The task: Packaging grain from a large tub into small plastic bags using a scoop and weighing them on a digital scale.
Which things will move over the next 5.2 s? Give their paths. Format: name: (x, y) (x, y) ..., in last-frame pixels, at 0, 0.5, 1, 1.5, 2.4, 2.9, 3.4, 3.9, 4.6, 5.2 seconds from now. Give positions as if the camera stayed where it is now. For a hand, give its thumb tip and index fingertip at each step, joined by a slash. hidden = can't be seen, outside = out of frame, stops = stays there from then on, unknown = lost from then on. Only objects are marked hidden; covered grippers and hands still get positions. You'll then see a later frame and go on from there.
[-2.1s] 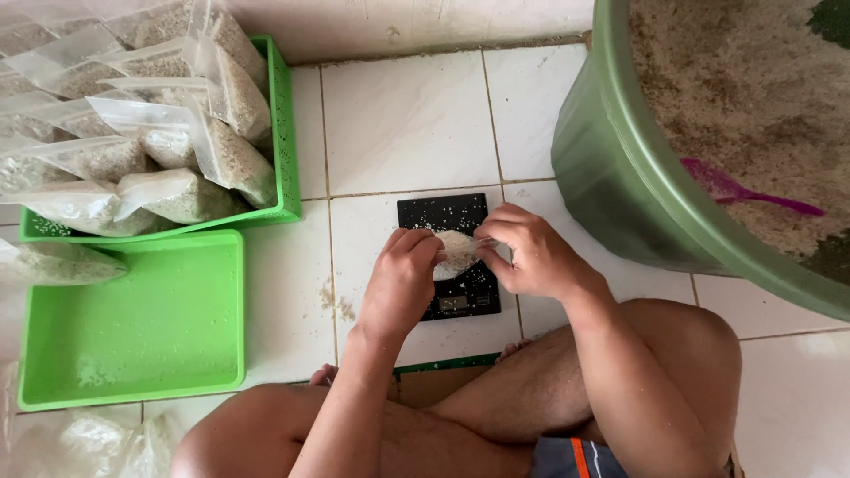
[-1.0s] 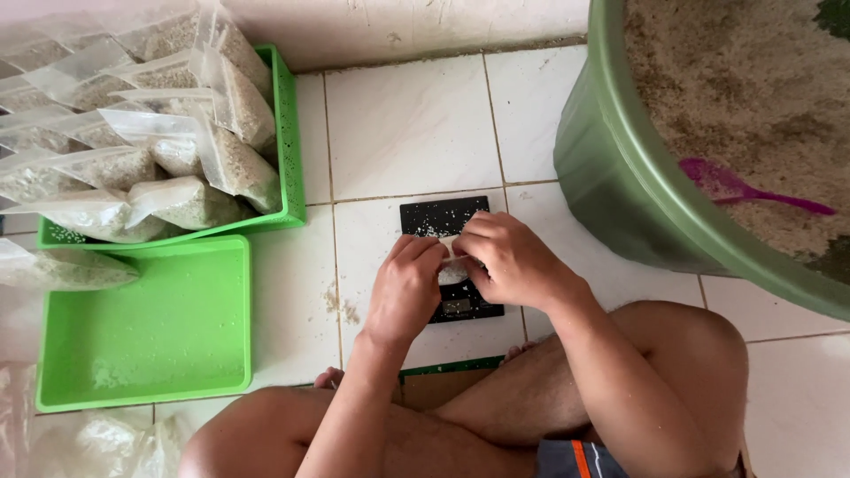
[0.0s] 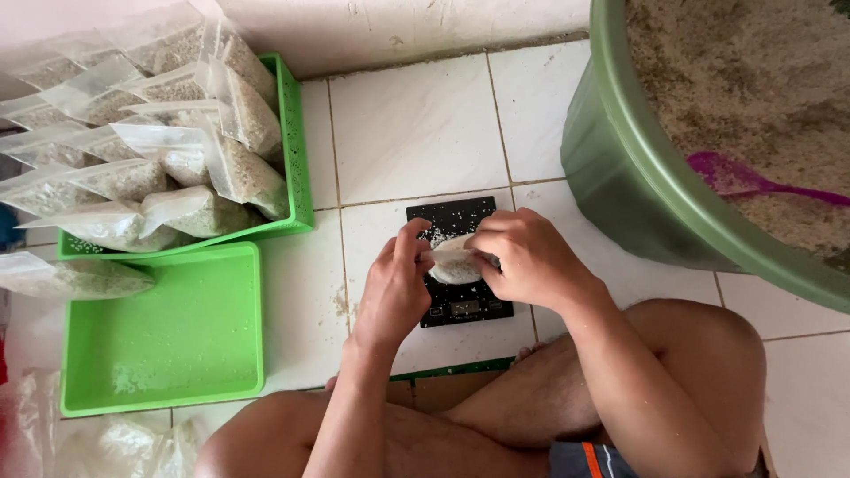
grain-filled clear zip bag: (456, 260) (457, 260) (452, 260) (450, 258) (818, 10) (692, 83) (712, 87) (720, 99) (706, 123) (718, 124)
left hand: (424, 258)/(428, 223) (441, 263)/(439, 237) (442, 264)/(436, 227) (436, 264)/(413, 220) (634, 123)/outside (613, 115)/(646, 56) (627, 127)/(663, 62) (629, 127)/(674, 65) (628, 137)/(683, 74) (631, 129)/(694, 76)
right hand: (475, 253)/(486, 261) (472, 256)/(481, 267) (463, 251)/(465, 261) (473, 250)/(477, 258) outside (755, 140)/(782, 154) (716, 154)/(732, 158) (724, 150)/(737, 120) (768, 120)/(800, 74) (792, 105)/(824, 92)

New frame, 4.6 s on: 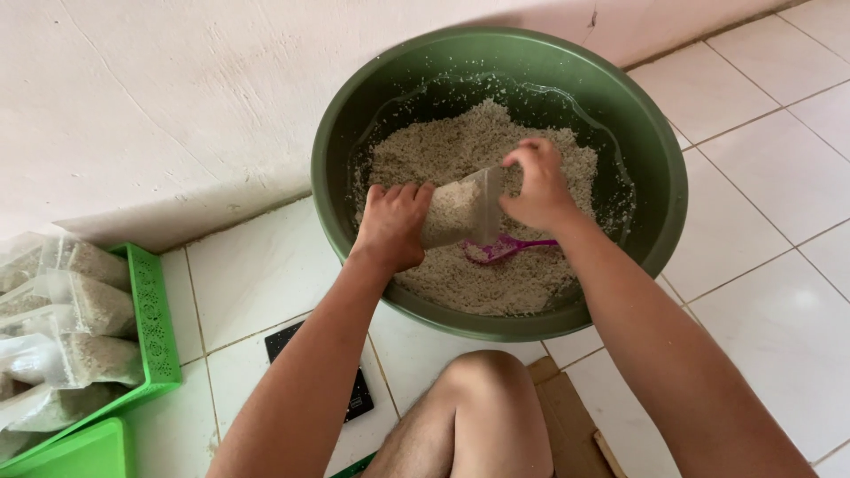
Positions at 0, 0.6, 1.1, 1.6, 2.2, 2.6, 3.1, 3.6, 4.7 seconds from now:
grain-filled clear zip bag: (461, 210) (463, 210) (460, 191) (449, 174) (450, 191) (466, 196) (465, 205) stops
left hand: (408, 236)/(425, 186) (408, 230)/(429, 186) (406, 228)/(419, 175) (424, 233)/(406, 173) (424, 183)/(451, 207) (436, 189)/(460, 213) (447, 200)/(464, 224) stops
right hand: (506, 194)/(506, 163) (507, 184)/(515, 174) (502, 209)/(508, 194) (513, 217)/(518, 189) (509, 195)/(515, 199) (502, 212)/(506, 176) (508, 181)/(517, 185) (515, 170)/(532, 172) (504, 192)/(509, 178)

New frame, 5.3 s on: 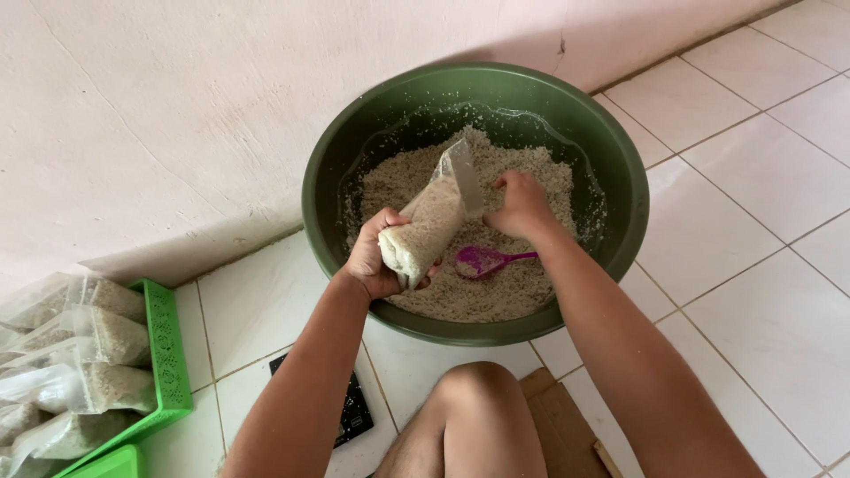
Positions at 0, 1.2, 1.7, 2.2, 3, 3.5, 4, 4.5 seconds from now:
grain-filled clear zip bag: (432, 219) (213, 426) outside outside outside outside outside outside
left hand: (404, 218)/(433, 232) (199, 407)/(183, 389) outside outside outside outside outside (386, 208)/(375, 182)
right hand: (487, 221)/(500, 189) (213, 379)/(215, 380) outside/(192, 434) (453, 370)/(452, 349) (446, 316)/(440, 300) (437, 326)/(426, 308) (400, 363)/(392, 338) (451, 169)/(440, 194)

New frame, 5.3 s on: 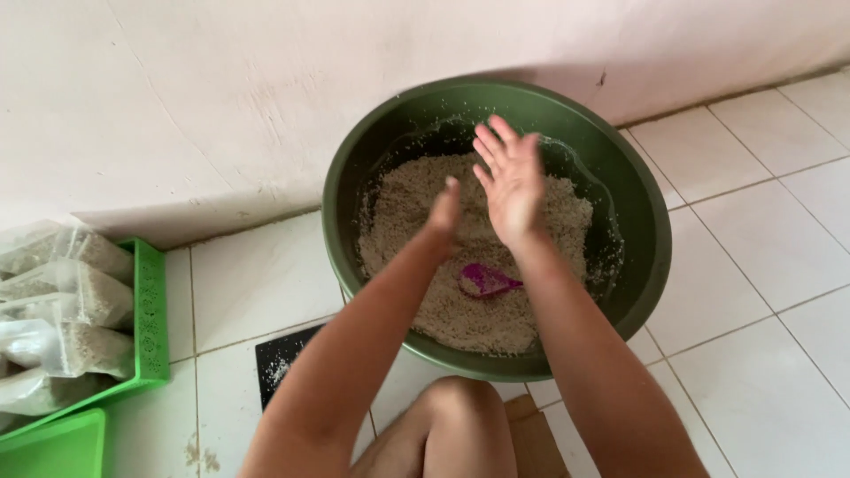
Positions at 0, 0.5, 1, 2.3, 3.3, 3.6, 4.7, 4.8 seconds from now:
clear plastic zip bag: hidden hidden hidden hidden outside outside (225, 411) (224, 414)
left hand: (463, 165)/(484, 176) (592, 335)/(601, 312) (438, 292)/(423, 270) outside outside outside (191, 444)/(174, 372) (193, 447)/(176, 372)
right hand: (515, 141)/(478, 125) (505, 237)/(519, 222) (428, 285)/(434, 279) outside/(327, 451) (393, 473)/(378, 438) outside/(350, 456) outside/(272, 375) outside/(272, 374)

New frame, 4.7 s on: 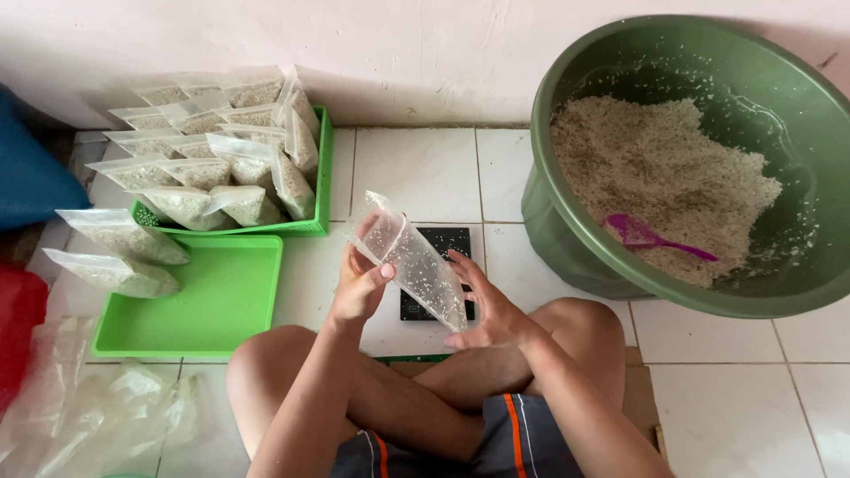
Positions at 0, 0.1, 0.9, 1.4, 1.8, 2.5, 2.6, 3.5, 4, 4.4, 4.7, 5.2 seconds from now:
clear plastic zip bag: (414, 262) (415, 263) (476, 302) (652, 167) (636, 173) (626, 164) (629, 163) (629, 178) (626, 174) (625, 179) stops
magenta plastic scoop: (651, 238) (651, 238) (651, 238) (651, 238) (624, 250) (624, 257) (626, 258) (651, 271) (678, 214) (697, 207) (734, 177) (680, 174)
left hand: (397, 273)/(381, 215) (400, 276)/(384, 215) (479, 355)/(477, 257) (639, 232)/(646, 90) (646, 222)/(628, 130) (645, 209)/(612, 124) (647, 209)/(611, 122) (640, 223)/(610, 142) (642, 220)/(605, 142) (640, 223)/(601, 146) (639, 222)/(602, 141) (634, 221)/(602, 124)
right hand: (443, 352)/(448, 249) (444, 355)/(448, 249) (465, 344)/(480, 250) (713, 219)/(717, 195) (674, 281)/(677, 269) (658, 293)/(660, 284) (663, 296)/(664, 292) (689, 271)/(695, 276) (715, 221)/(727, 250) (733, 214)/(748, 250) (769, 203)/(781, 247) (723, 197)/(720, 232)

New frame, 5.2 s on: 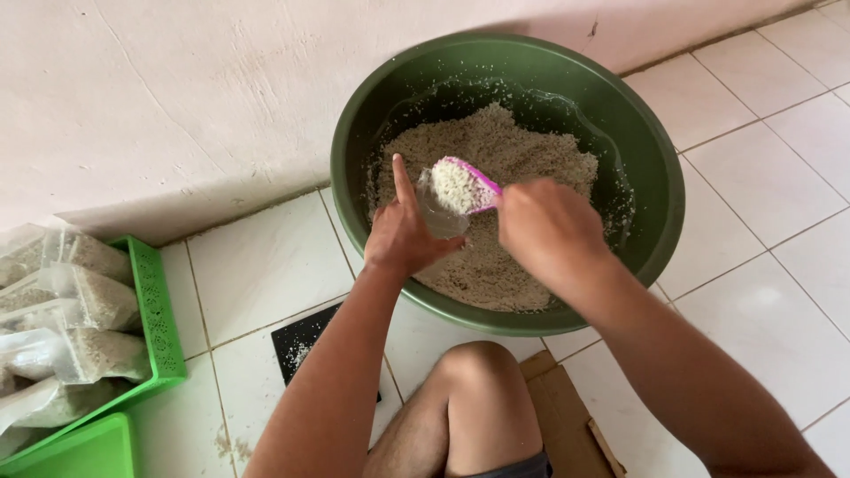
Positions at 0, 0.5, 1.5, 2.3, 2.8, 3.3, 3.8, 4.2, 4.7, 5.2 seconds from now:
magenta plastic scoop: (473, 189) (526, 154) (507, 217) (538, 170) (465, 194) (501, 203) (491, 254) (515, 176) (535, 180) (479, 186)
right hand: (509, 201)/(521, 233) (569, 164)/(581, 179) (541, 206)/(555, 219) (580, 190)/(574, 195) (502, 204)/(511, 204) (532, 199)/(532, 196) (507, 248)/(518, 251) (546, 184)/(546, 198) (572, 194)/(571, 209) (516, 206)/(518, 203)

